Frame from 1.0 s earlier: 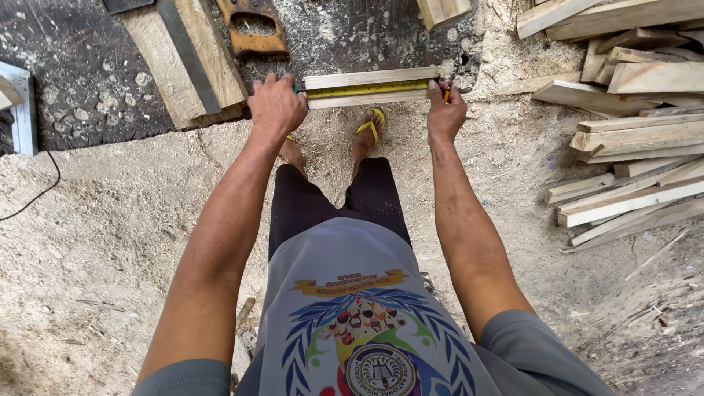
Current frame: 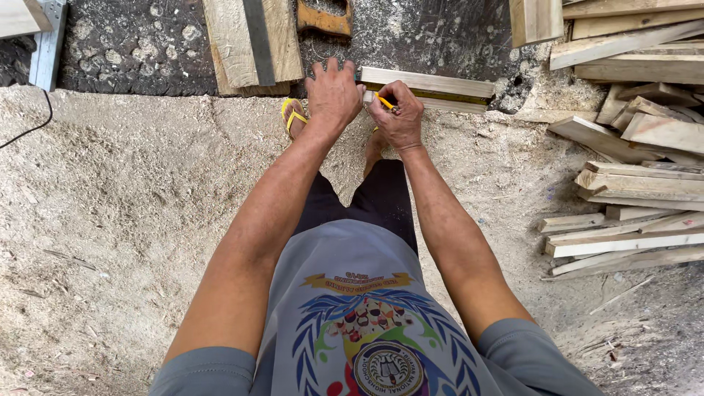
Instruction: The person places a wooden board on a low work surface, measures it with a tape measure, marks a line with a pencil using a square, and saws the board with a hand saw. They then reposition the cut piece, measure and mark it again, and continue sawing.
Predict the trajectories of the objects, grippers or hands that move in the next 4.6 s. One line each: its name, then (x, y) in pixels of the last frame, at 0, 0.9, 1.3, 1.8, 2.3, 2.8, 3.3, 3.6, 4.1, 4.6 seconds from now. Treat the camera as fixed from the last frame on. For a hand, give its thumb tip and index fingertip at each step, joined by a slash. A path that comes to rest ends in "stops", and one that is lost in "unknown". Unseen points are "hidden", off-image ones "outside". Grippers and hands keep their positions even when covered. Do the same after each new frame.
short pale wooden board: (427, 90) (427, 90) (427, 90) (427, 90) (414, 78) (299, 30) (297, 25) (269, 32) (255, 15) (231, 12)
teal and black tape measure: (356, 79) (358, 79) (358, 79) (360, 78) (356, 78) (161, 36) (154, 41) stops
yellow pencil: (386, 103) (386, 104) (386, 103) (413, 123) (409, 79) (355, 20) (338, 32) (328, 39) (387, 38) (350, 48)
try square with black handle: (259, 40) (259, 40) (259, 40) (259, 40) (259, 40) (259, 40) outside outside outside outside
left hand: (363, 90)/(347, 68) (363, 91)/(347, 71) (363, 90)/(346, 71) (365, 87)/(350, 70) (367, 69)/(347, 56) (211, 30)/(175, 20) outside outside (262, 52)/(263, 32) (293, 67)/(293, 43)
right hand: (373, 94)/(383, 96) (376, 97)/(382, 97) (375, 98)/(382, 98) (401, 116)/(398, 117) (399, 96)/(411, 63) (306, 5)/(338, 11) (320, 2)/(330, 38) (290, 10)/(307, 45) (365, 21)/(369, 26) (320, 44)/(324, 67)

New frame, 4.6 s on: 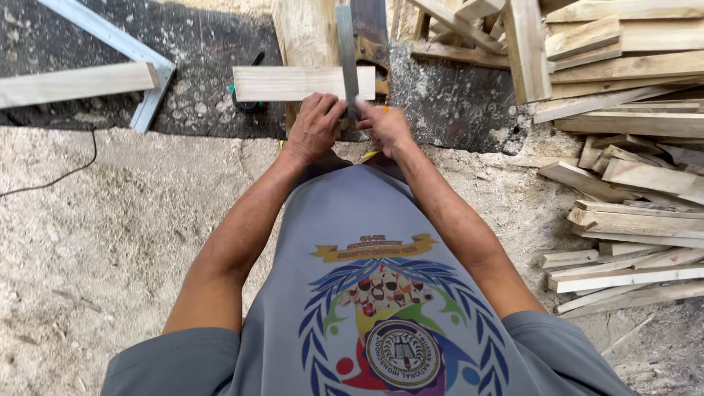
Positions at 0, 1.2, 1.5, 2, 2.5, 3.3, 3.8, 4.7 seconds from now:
short pale wooden board: (305, 82) (302, 88) (301, 88) (301, 90) (301, 91) (302, 91) (302, 90) (318, 76)
yellow pencil: (384, 108) (380, 99) (375, 97) (372, 101) (372, 101) (372, 87) (376, 122) hidden
try square with black handle: (349, 64) (353, 67) (354, 65) (354, 67) (355, 69) (355, 68) (355, 71) (324, 47)
left hand: (340, 121)/(343, 104) (343, 127)/(358, 66) (343, 126)/(359, 67) (343, 128)/(358, 69) (345, 129)/(360, 70) (343, 129)/(360, 70) (344, 130)/(360, 70) (298, 41)/(299, 56)
right hand: (360, 105)/(361, 122) (388, 94)/(379, 96) (369, 99)/(370, 86) (366, 102)/(368, 87) (367, 104)/(369, 87) (365, 87)/(367, 71) (369, 120)/(369, 113) (375, 61)/(373, 64)

